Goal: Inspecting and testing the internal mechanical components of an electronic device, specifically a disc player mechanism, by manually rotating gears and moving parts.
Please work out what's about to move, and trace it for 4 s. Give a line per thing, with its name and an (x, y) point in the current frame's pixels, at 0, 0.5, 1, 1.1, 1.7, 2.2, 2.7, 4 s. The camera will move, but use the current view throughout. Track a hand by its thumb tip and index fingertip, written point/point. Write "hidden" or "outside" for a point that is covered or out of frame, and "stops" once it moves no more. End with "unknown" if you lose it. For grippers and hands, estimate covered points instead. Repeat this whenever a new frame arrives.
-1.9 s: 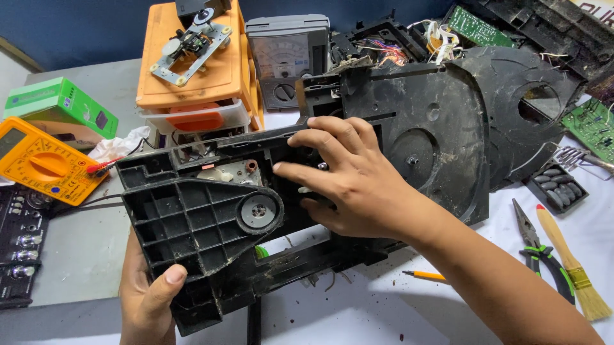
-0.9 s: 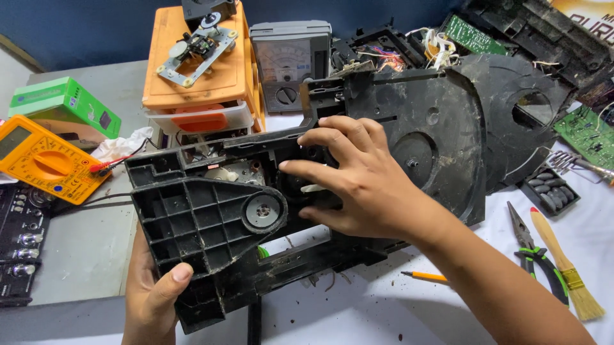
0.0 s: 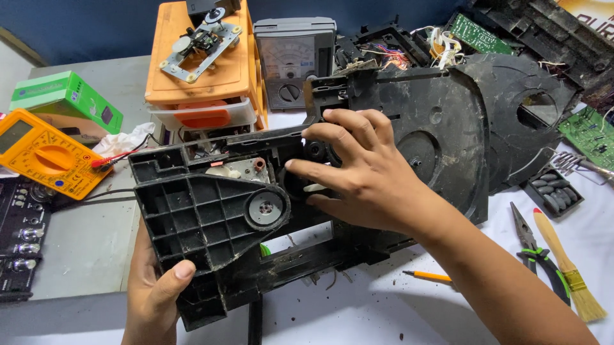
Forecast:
right hand: (307, 197)/(293, 165) (312, 206)/(288, 170) (304, 210)/(294, 169) (290, 211)/(306, 160) (304, 202)/(294, 165) (311, 200)/(292, 171) (375, 150)/(370, 134) (293, 200)/(298, 168)

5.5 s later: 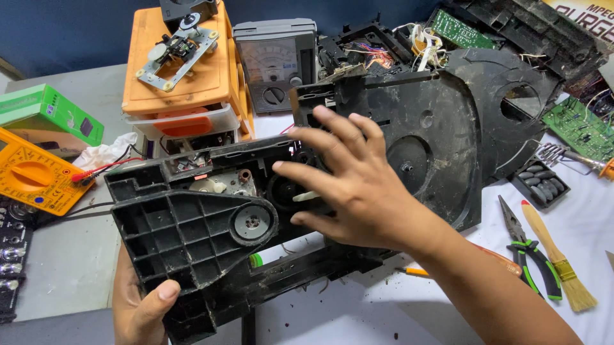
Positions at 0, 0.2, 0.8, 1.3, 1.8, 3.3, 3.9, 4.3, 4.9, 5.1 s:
left hand: (174, 282)/(158, 212) (175, 282)/(158, 216) (175, 287)/(157, 225) (175, 289)/(158, 226) (173, 289)/(158, 227) (175, 290)/(159, 225) (177, 291)/(161, 227) (177, 291)/(161, 225) (174, 292)/(159, 229) (173, 295)/(156, 234)
right hand: (294, 212)/(281, 166) (310, 166)/(308, 148) (305, 164)/(306, 146) (307, 160)/(306, 146) (305, 161)/(308, 145) (309, 167)/(308, 151) (311, 165)/(306, 151) (306, 165)/(311, 148) (306, 161)/(310, 151) (302, 169)/(312, 150)

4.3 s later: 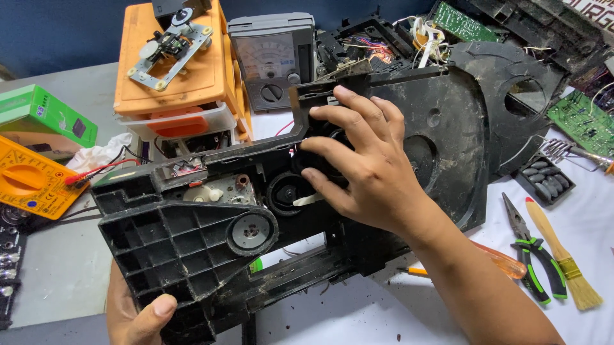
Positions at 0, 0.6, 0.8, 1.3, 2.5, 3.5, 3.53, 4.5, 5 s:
right hand: (303, 167)/(307, 148) (303, 163)/(307, 152) (298, 171)/(309, 151) (302, 167)/(307, 153) (291, 210)/(271, 191) (288, 215)/(280, 185) (289, 216)/(280, 185) (310, 205)/(273, 193) (306, 209)/(277, 187)

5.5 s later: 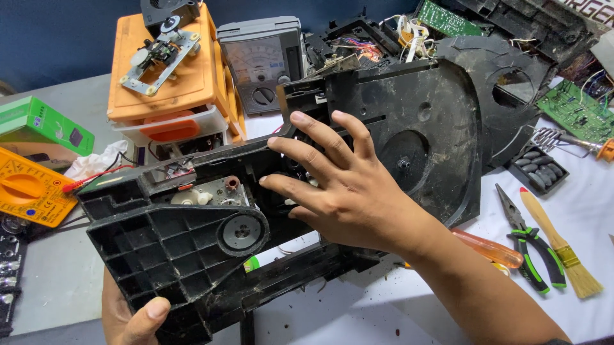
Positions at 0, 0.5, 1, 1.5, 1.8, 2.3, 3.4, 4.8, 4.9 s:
black disc player mechanism: (279, 216) (279, 217) (278, 217) (280, 216) (280, 214) (281, 214) (292, 216) (317, 226) (314, 228)
left hand: (164, 301)/(144, 238) (162, 300)/(142, 235) (162, 301)/(142, 235) (164, 301)/(144, 236) (162, 305)/(146, 240) (164, 300)/(147, 235) (166, 306)/(141, 219) (172, 335)/(123, 209) (168, 322)/(134, 215)
right hand: (297, 206)/(267, 181) (274, 222)/(277, 173) (273, 223)/(280, 173) (281, 215)/(271, 181) (271, 222)/(281, 174) (273, 225)/(279, 172) (380, 248)/(385, 220) (355, 242)/(363, 222) (351, 231)/(364, 225)

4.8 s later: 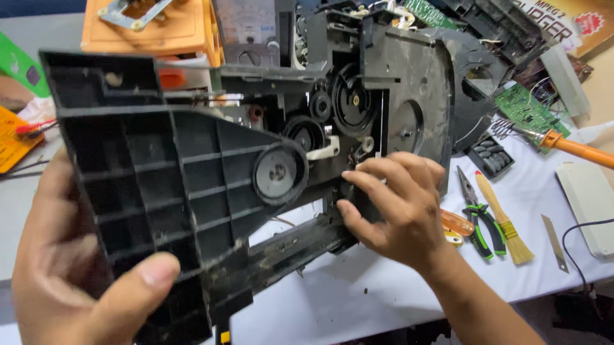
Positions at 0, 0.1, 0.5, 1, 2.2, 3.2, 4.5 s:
black disc player mechanism: (312, 172) (309, 174) (294, 170) (286, 168) (280, 171) (282, 170) (295, 172)
left hand: (170, 254)/(113, 132) (167, 240)/(127, 139) (144, 220)/(130, 137) (140, 217)/(138, 155) (150, 210)/(137, 140) (146, 215)/(120, 133) (157, 231)/(120, 146)
right hand: (341, 198)/(349, 179) (337, 188)/(349, 183) (332, 172)/(352, 191) (327, 174)/(345, 191) (310, 166)/(320, 174) (333, 29)/(363, 58) (337, 16)/(369, 50)

